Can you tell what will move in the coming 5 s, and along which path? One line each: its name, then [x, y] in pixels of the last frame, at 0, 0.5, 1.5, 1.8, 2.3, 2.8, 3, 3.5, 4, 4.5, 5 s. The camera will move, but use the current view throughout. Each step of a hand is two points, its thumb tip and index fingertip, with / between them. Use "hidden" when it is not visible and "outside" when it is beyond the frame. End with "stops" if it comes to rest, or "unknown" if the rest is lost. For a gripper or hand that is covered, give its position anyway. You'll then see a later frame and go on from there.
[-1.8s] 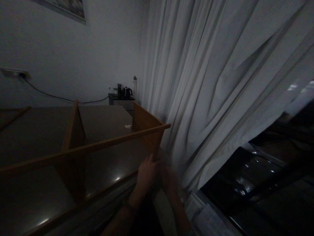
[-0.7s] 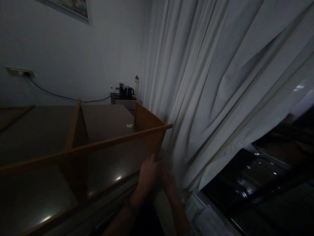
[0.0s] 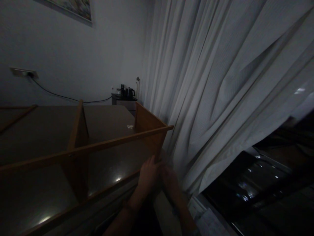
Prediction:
left hand: [160, 168]/[162, 163] [156, 165]/[155, 160] [155, 162]/[154, 160] [154, 164]/[154, 162] [153, 163]/[152, 164] [153, 164]/[152, 162] [154, 164]/[154, 161] [157, 165]/[158, 159] [157, 162]/[157, 161] stops
right hand: [162, 168]/[159, 173] [163, 168]/[160, 175] [162, 168]/[158, 176] [161, 169]/[157, 178] [161, 172]/[155, 182] [161, 170]/[155, 183] [161, 169]/[155, 182] [161, 170]/[157, 176] [164, 166]/[158, 174] [163, 167]/[161, 165] [165, 166]/[159, 167]

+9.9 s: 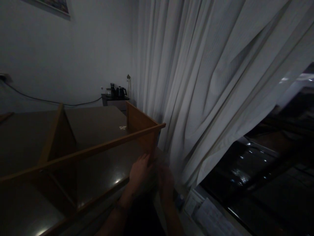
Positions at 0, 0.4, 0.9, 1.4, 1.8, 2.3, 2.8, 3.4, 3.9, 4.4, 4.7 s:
left hand: [152, 164]/[153, 158] [153, 163]/[153, 158] [152, 163]/[152, 158] [153, 163]/[152, 159] [152, 164]/[151, 158] [153, 163]/[152, 158] [153, 163]/[152, 160] [151, 160]/[151, 158] [152, 159]/[154, 159] [153, 159]/[153, 158] [154, 158]/[148, 150]

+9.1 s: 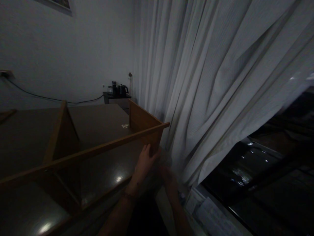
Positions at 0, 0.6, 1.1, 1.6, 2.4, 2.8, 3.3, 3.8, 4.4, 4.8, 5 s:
right hand: [162, 167]/[157, 167] [163, 169]/[160, 164] [164, 165]/[159, 168] [162, 169]/[160, 164] [161, 168]/[159, 169] [163, 165]/[162, 161] [162, 168]/[158, 165] [162, 167]/[158, 165] [161, 168]/[159, 166] [164, 168]/[159, 168] [163, 167]/[161, 161]

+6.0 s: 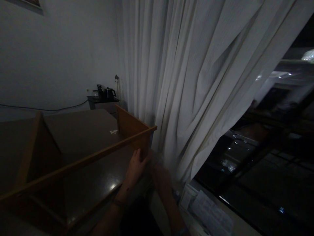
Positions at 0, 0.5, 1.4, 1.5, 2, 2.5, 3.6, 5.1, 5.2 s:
right hand: [153, 172]/[151, 170] [154, 170]/[152, 172] [154, 171]/[154, 170] [154, 171]/[154, 171] [155, 171]/[153, 171] [154, 170]/[154, 174] [155, 166]/[152, 178] [154, 165]/[146, 173] [154, 166]/[147, 172]

